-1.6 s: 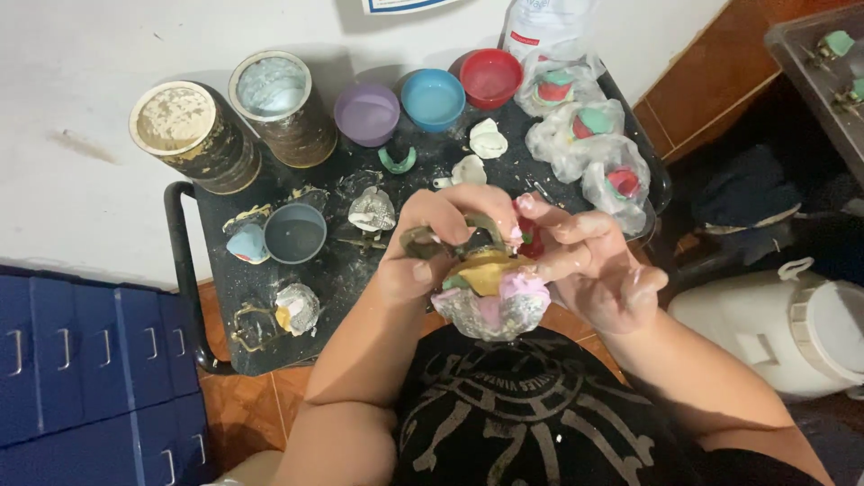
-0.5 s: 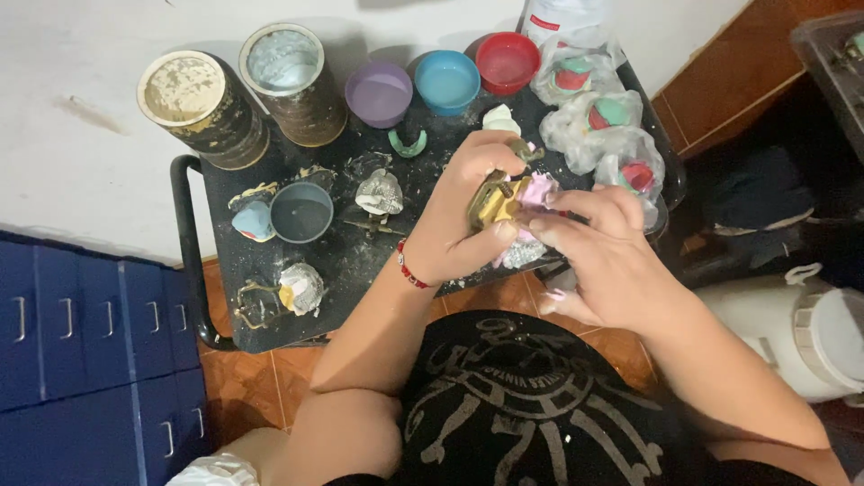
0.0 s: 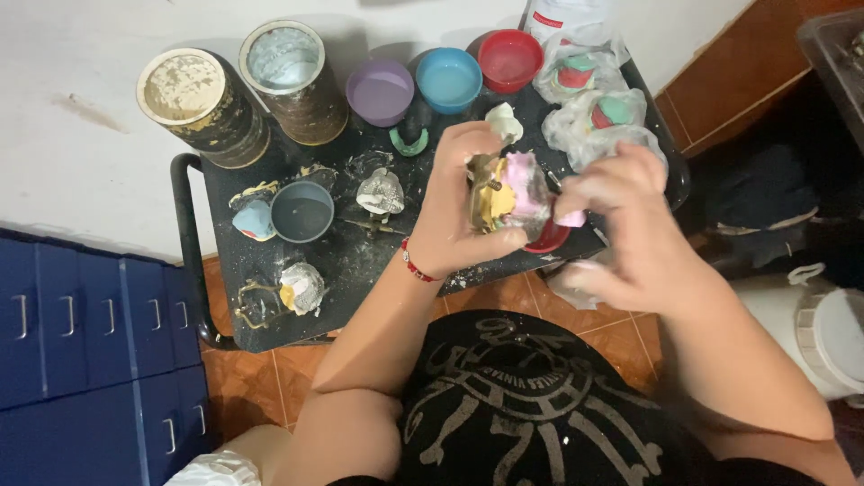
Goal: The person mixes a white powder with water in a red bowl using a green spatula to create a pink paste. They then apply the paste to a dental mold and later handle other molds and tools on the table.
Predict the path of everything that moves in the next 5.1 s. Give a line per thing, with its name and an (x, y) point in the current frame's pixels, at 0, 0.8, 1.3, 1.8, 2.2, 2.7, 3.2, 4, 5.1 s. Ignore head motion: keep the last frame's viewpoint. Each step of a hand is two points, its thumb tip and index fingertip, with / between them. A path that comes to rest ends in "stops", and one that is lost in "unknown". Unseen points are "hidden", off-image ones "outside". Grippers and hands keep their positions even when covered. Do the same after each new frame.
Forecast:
dental mold with pink paste on metal articulator: (505, 193) (494, 204) (488, 200) (488, 197) (499, 207) (495, 207) (476, 202) (471, 218) (490, 181)
left hand: (522, 238)/(498, 149) (521, 298)/(478, 221) (517, 281)/(470, 229) (524, 296)/(451, 209) (526, 312)/(478, 218) (523, 311)/(468, 216) (394, 191)/(406, 150) (394, 172)/(463, 148) (502, 189)/(426, 160)
right hand: (573, 282)/(565, 209) (535, 309)/(554, 208) (626, 310)/(612, 162) (570, 336)/(587, 248) (589, 310)/(589, 185) (640, 259)/(620, 133) (710, 254)/(670, 146) (549, 351)/(594, 201) (550, 322)/(608, 220)

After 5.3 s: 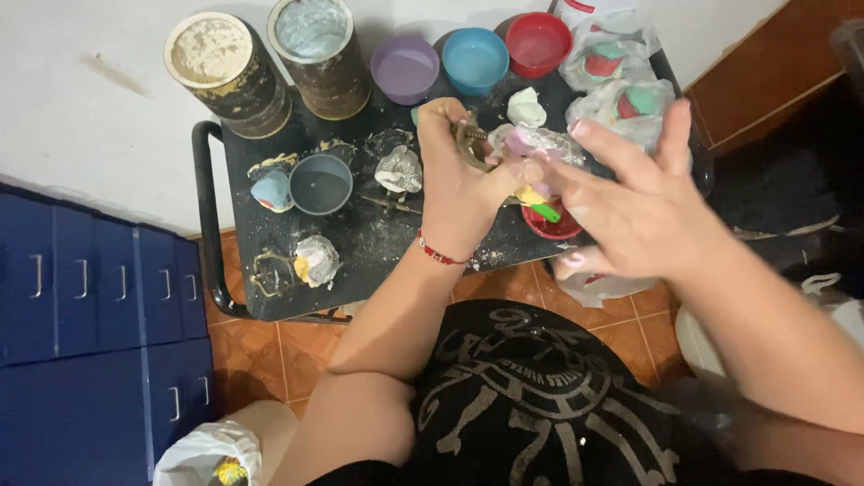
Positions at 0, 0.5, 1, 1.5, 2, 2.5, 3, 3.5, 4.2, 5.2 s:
dental mold with pink paste on metal articulator: (520, 159) (516, 162) (527, 174) (526, 170) (414, 159) (399, 245) (390, 243) stops
left hand: (535, 163)/(466, 127) (524, 165)/(465, 126) (501, 153)/(466, 130) (456, 125)/(470, 112) (365, 140)/(356, 120) (412, 270)/(368, 238) (383, 281)/(351, 249) (554, 257)/(574, 171) (564, 240)/(590, 167) (577, 226)/(591, 161)
right hand: (553, 282)/(569, 196) (596, 299)/(610, 183) (618, 300)/(661, 177) (621, 288)/(663, 186) (672, 230)/(746, 126) (595, 232)/(585, 195) (618, 240)/(601, 214) (596, 267)/(590, 269) (636, 267)/(590, 262) (587, 268)/(567, 217)

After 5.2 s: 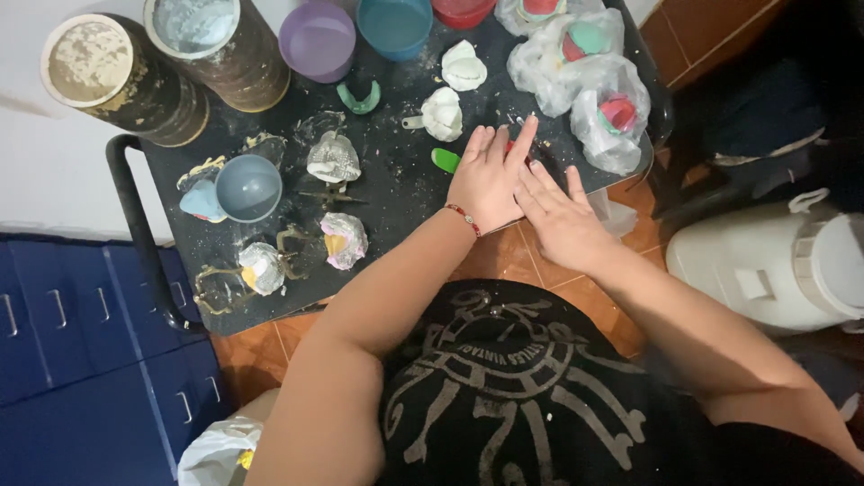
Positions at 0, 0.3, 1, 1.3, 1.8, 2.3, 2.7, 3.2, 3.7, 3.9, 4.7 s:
red mixing bowl: (514, 157) (514, 157) (514, 157) (514, 157) (514, 157) (514, 157) (514, 157) (523, 186) (517, 179) (519, 179) (508, 179)
green spatula: (447, 161) (447, 161) (447, 161) (447, 161) (462, 167) (515, 136) (530, 183) (539, 199) (560, 187) (534, 184) (560, 180)
left hand: (530, 191)/(531, 121) (525, 202)/(536, 125) (528, 202)/(528, 116) (540, 199)/(528, 115) (334, 162)/(366, 140) (387, 179)/(408, 168) (513, 231)/(497, 132) (528, 210)/(531, 128) (538, 226)/(527, 128) (533, 203)/(524, 124) (524, 262)/(533, 181)
right hand: (547, 233)/(518, 184) (559, 237)/(527, 200) (544, 226)/(546, 179) (551, 226)/(538, 195) (490, 193)/(493, 174) (529, 156)/(517, 168) (567, 220)/(551, 182) (573, 239)/(556, 203) (582, 219)/(578, 212) (544, 183)/(544, 208) (582, 209)/(576, 179)

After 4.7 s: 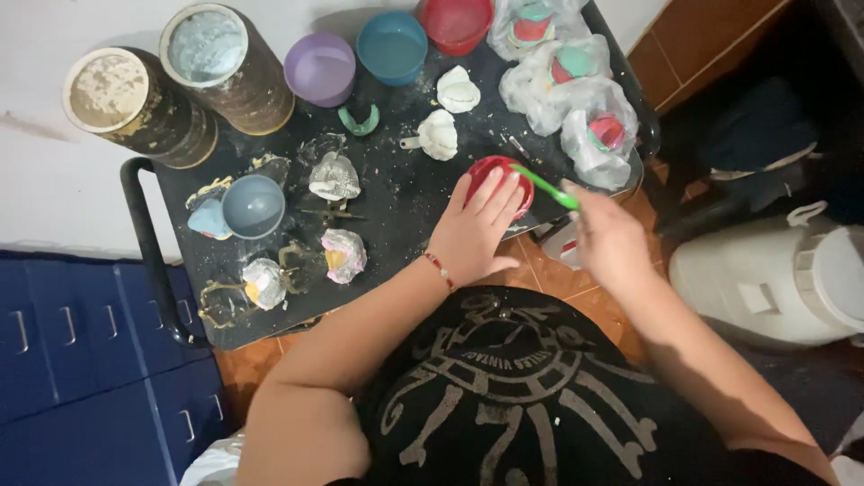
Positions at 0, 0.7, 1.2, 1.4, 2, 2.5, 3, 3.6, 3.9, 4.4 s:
red mixing bowl: (499, 189) (498, 188) (497, 188) (503, 187) (487, 201) (499, 255) (590, 229) (756, 252) (768, 236) (784, 205)
green spatula: (547, 188) (517, 187) (550, 164) (539, 156) (478, 200) (497, 222) (622, 217) (833, 246) (835, 242) outside
left hand: (516, 268)/(523, 190) (495, 242)/(508, 204) (461, 222)/(446, 176) (479, 210)/(475, 165) (451, 168)/(471, 166) (506, 198)/(526, 218) (565, 211)/(607, 177) (773, 228)/(790, 197) (786, 215)/(788, 184) (809, 200)/(824, 159)
right hand: (572, 217)/(564, 187) (546, 210)/(543, 191) (554, 192)/(544, 200) (542, 182)/(530, 185) (503, 223)/(495, 206) (526, 210)/(525, 202) (660, 249)/(653, 225) (833, 277)/(827, 247) (826, 282)/(823, 262) outside

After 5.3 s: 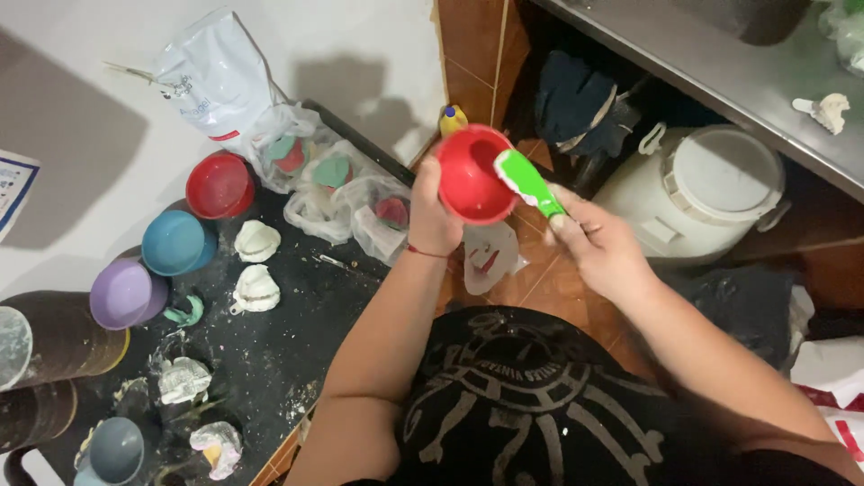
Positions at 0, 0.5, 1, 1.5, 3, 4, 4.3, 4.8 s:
red mixing bowl: (475, 174) (463, 188) (453, 205) (383, 243) (375, 356) (276, 449) (309, 416) (507, 303)
green spatula: (532, 186) (557, 206) (482, 239) (522, 257) (438, 304) (319, 307) (326, 303) (326, 303)
left hand: (458, 192)/(467, 142) (439, 168)/(445, 153) (450, 204)/(439, 166) (331, 259)/(352, 226) (367, 392)/(347, 368) outside/(247, 444) (287, 458)/(285, 408) (481, 336)/(466, 291)
right hand: (551, 221)/(538, 193) (592, 209)/(572, 205) (504, 271)/(499, 257) (539, 261)/(529, 248) (430, 320)/(430, 323) (333, 325)/(328, 323) (385, 317)/(396, 337) (562, 332)/(550, 284)

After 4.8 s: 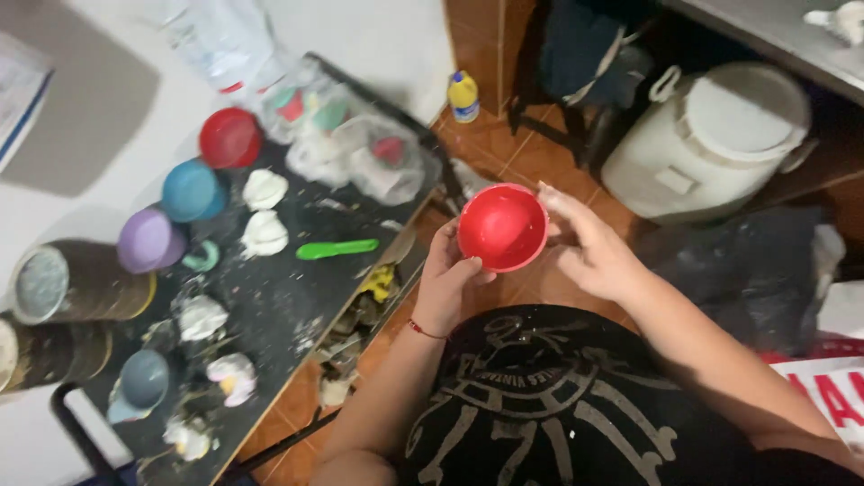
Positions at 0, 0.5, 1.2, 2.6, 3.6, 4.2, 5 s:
red mixing bowl: (502, 228) (603, 133) outside hidden hidden hidden hidden
left hand: (477, 259)/(463, 221) (516, 177)/(506, 175) (470, 86)/(469, 108) (505, 130)/(493, 123) (390, 276)/(399, 306) (228, 300)/(160, 302) (139, 378)/(115, 325)
right hand: (555, 250)/(540, 198) (627, 170)/(633, 155) outside (536, 120)/(498, 126) (495, 213)/(497, 208) (486, 244)/(495, 232) (200, 361)/(182, 303)

